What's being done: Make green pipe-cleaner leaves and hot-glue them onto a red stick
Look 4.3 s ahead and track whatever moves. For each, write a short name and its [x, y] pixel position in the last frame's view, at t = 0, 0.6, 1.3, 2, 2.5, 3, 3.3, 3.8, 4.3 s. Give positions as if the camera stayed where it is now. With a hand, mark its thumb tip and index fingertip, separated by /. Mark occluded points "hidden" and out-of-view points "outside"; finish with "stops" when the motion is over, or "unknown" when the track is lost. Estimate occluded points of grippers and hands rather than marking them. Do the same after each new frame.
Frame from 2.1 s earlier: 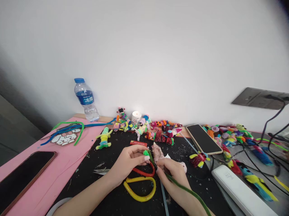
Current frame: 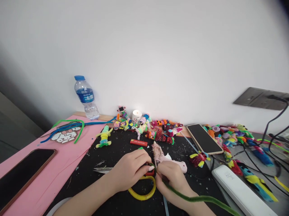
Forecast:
long dark green pipe cleaner: [199, 199] [200, 196] [200, 197] [200, 195] [202, 199] [204, 201] [204, 201] [202, 195] [201, 192]
small bright green pipe-cleaner leaf: [141, 149] [141, 149] [141, 149] [140, 151] [145, 150] [152, 160] stops
left hand: [150, 166]/[151, 167] [150, 164]/[150, 172] [151, 160]/[146, 170] [140, 153]/[145, 149] [144, 152]/[147, 147] [152, 162]/[152, 156] [152, 162]/[152, 157] [151, 159]/[150, 157] [151, 158]/[150, 152]
right hand: [159, 175]/[164, 182] [158, 176]/[164, 185] [158, 173]/[165, 184] [160, 167]/[168, 179] [162, 162]/[155, 156] [161, 164]/[160, 165] [160, 165]/[160, 170] [162, 164]/[159, 169] [160, 166]/[160, 174]

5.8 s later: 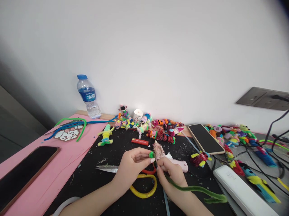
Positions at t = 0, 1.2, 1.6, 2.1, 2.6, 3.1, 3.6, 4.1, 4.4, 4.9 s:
long dark green pipe cleaner: [196, 188] [198, 163] [189, 142] [197, 143] [198, 138] [192, 141] [194, 148] [197, 155] [198, 155] [186, 144]
small bright green pipe-cleaner leaf: [152, 155] [153, 161] [155, 168] [152, 157] [133, 144] [135, 146] stops
left hand: [154, 160]/[153, 156] [151, 166]/[154, 162] [155, 172]/[158, 169] [151, 159]/[153, 156] [134, 144]/[136, 139] [157, 177]/[153, 172] [155, 172]/[153, 178] [158, 176]/[153, 182] stops
right hand: [159, 166]/[159, 173] [160, 165]/[160, 172] [159, 165]/[159, 171] [163, 162]/[166, 172] [167, 158]/[168, 169] [159, 166]/[158, 175] [157, 166]/[155, 174] [157, 167]/[157, 178] stops

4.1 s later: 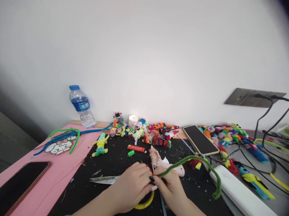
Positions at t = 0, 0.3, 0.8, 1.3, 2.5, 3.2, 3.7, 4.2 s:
long dark green pipe cleaner: [191, 158] [191, 158] [179, 147] [129, 123] [127, 120] [129, 121] [170, 140] [173, 147]
pink hot glue gun: [157, 161] [157, 161] [157, 161] [157, 161] [159, 166] [159, 155] stops
left hand: [153, 184]/[149, 190] [152, 183]/[150, 190] [152, 183]/[151, 190] [137, 152]/[136, 159] [136, 150]/[135, 157] [137, 152]/[136, 159] [147, 172]/[146, 176] [148, 176]/[146, 182]
right hand: [152, 174]/[153, 185] [155, 174]/[154, 184] [153, 175]/[154, 183] [173, 149]/[169, 141] [182, 169]/[174, 168] [178, 157]/[172, 149] [152, 164]/[150, 169] [154, 167]/[152, 175]

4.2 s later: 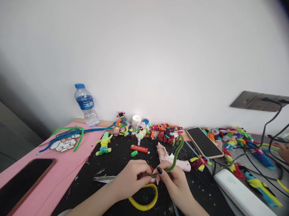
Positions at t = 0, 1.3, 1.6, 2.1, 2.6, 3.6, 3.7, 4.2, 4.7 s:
long dark green pipe cleaner: [178, 149] [179, 150] [174, 150] [174, 151] [174, 152] [174, 152] [173, 152] [181, 160] [180, 162]
left hand: [153, 178]/[150, 183] [152, 172]/[151, 168] [152, 169]/[150, 163] [152, 171]/[152, 166] [152, 169]/[151, 168] [151, 171]/[153, 174] [149, 169]/[153, 175] [153, 164]/[153, 168] [153, 163]/[145, 173]
right hand: [159, 169]/[156, 176] [162, 165]/[164, 174] [159, 166]/[161, 175] [159, 167]/[161, 177] [159, 169]/[160, 179] [159, 169]/[161, 180] [158, 170]/[160, 180] [159, 172]/[159, 182] [158, 174]/[158, 183]

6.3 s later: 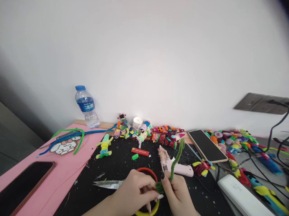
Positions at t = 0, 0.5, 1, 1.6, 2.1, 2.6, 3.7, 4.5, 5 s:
long dark green pipe cleaner: [176, 160] [174, 159] [176, 157] [185, 167] [183, 172] [187, 180] [188, 174] [192, 176] [185, 189]
left hand: [161, 196]/[156, 202] [157, 188]/[154, 200] [157, 188]/[155, 188] [153, 180]/[160, 180] [158, 191]/[158, 193] [161, 202]/[152, 200] [157, 183]/[153, 176] [155, 175]/[152, 174] [155, 172]/[156, 177]
right hand: [162, 175]/[164, 192] [161, 175]/[164, 191] [160, 175]/[162, 190] [163, 173]/[163, 185] [159, 176]/[164, 192] [156, 185]/[157, 197] [160, 175]/[165, 192] [163, 175]/[167, 192] [157, 180]/[155, 193]

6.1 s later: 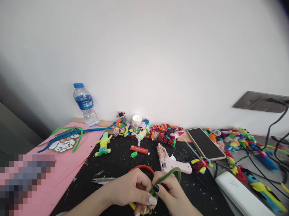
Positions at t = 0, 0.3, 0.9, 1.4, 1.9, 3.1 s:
long dark green pipe cleaner: [172, 172] [178, 177] [182, 176] [183, 176] [184, 184] [182, 184]
left hand: [157, 202]/[150, 206] [159, 204]/[153, 205] [154, 181]/[155, 191] [153, 180]/[153, 193] [153, 179]/[157, 181] [150, 177]/[151, 185]
right hand: [154, 186]/[154, 195] [154, 183]/[159, 196] [158, 171]/[161, 186] [158, 170]/[161, 187] [157, 173]/[159, 189] [160, 175]/[167, 191]

